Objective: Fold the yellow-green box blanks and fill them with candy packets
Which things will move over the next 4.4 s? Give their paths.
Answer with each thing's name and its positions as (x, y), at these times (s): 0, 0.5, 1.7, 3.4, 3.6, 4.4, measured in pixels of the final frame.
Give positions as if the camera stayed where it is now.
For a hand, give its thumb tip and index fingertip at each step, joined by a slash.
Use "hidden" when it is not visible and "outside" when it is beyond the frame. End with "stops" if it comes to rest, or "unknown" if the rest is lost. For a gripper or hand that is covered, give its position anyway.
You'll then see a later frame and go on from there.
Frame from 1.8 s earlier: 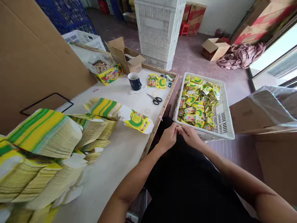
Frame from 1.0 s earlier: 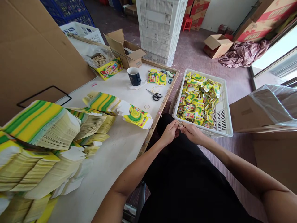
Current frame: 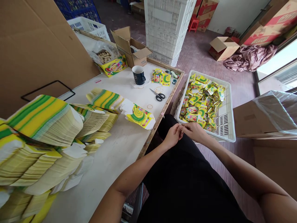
peanut: (181, 127) hidden (178, 128) hidden hidden (195, 136)
left hand: (184, 125)/(181, 132) (185, 126)/(184, 132) (183, 129)/(184, 127) (195, 133)/(197, 131) (211, 132)/(208, 134) (203, 136)/(194, 143)
right hand: (181, 127)/(184, 135) (182, 127)/(186, 134) (181, 130)/(177, 125) unknown

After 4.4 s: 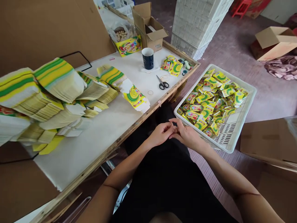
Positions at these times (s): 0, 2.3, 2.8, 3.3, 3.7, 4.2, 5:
yellow-green box blank: (135, 97) (135, 97) (135, 97) (135, 97) (135, 97) (137, 95) (150, 116)
peanut: (174, 128) (163, 133) hidden hidden hidden hidden hidden
left hand: (178, 127)/(171, 133) (162, 126)/(168, 127) unknown

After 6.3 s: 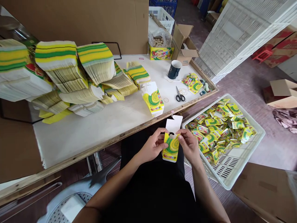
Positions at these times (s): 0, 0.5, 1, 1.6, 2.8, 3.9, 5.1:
yellow-green box blank: (153, 99) (153, 99) (153, 99) (153, 99) (167, 134) (172, 145) (212, 134)
left hand: (171, 145)/(168, 135) (171, 142)/(171, 130) (173, 145)/(173, 131) (157, 113)/(160, 107) (165, 139)/(174, 130) (172, 147)/(166, 125) (153, 113)/(141, 104)
right hand: (178, 136)/(176, 135) (179, 138)/(175, 133) (177, 135)/(175, 130) (195, 133)/(194, 132) (173, 137)/(173, 134) (180, 136)/(179, 129) (207, 134)/(211, 133)

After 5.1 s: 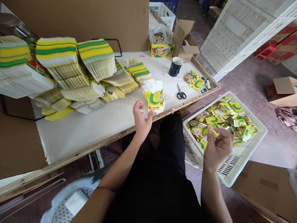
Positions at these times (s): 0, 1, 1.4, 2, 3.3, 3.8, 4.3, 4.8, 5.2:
yellow-green box blank: (155, 98) (168, 131) (167, 134) (166, 141) (167, 133) (168, 133) (172, 139) (173, 145) (172, 143)
left hand: (154, 110)/(142, 101) (163, 135)/(174, 128) (164, 136)/(173, 129) (168, 140)/(174, 135) (168, 140)/(171, 130) (167, 132)/(168, 133) (170, 138)/(171, 125) (173, 142)/(173, 129) (171, 141)/(173, 128)
right hand: (209, 131)/(213, 130) (172, 137)/(173, 137) (175, 135)/(179, 123) (179, 133)/(179, 129) (168, 137)/(171, 131) (170, 134)/(168, 134) (177, 136)/(177, 128) (185, 133)/(184, 125) (176, 136)/(177, 129)

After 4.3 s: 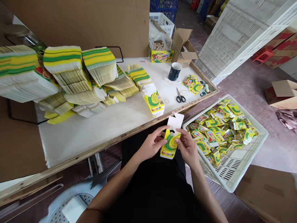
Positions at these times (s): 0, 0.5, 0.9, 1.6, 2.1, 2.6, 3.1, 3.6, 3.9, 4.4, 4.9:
yellow-green box blank: (171, 141) (172, 147) (171, 145) (179, 143) (192, 145) (206, 147) stops
yellow-green box blank: (154, 102) (154, 102) (154, 102) (154, 102) (156, 99) (173, 125) (173, 133) (168, 133) (171, 133) (173, 148) (171, 148)
left hand: (169, 140)/(170, 128) (172, 145)/(172, 132) (170, 144)/(172, 131) (176, 142)/(178, 129) (156, 113)/(159, 109) (174, 148)/(183, 144) (166, 137)/(169, 123) (167, 135)/(172, 130) (168, 135)/(163, 124) (171, 149)/(169, 137) (170, 146)/(171, 132)
right hand: (176, 139)/(176, 131) (184, 135)/(183, 128) (175, 138)/(176, 132) (189, 135)/(189, 135) (189, 134)/(188, 134) (184, 133)/(182, 131) (179, 138)/(181, 134) (172, 141)/(173, 138) (173, 139)/(178, 135) (178, 143)/(178, 136) (184, 138)/(178, 133)

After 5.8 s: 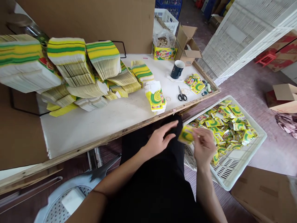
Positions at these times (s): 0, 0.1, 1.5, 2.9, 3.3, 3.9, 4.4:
yellow-green box blank: (187, 134) (203, 132) hidden hidden hidden hidden hidden
yellow-green box blank: (156, 98) (156, 98) (168, 130) (174, 144) (177, 146) (208, 144) (208, 144)
left hand: (174, 134)/(177, 121) (170, 124)/(170, 109) (169, 133)/(172, 128) (172, 144)/(175, 132) (178, 145)/(179, 132) (158, 114)/(161, 109) (157, 113)/(160, 109)
right hand: (195, 132)/(194, 130) (205, 131)/(206, 129) (173, 137)/(174, 134) (176, 140)/(176, 132) (181, 137)/(179, 130) (186, 132)/(183, 131) (175, 132)/(172, 132)

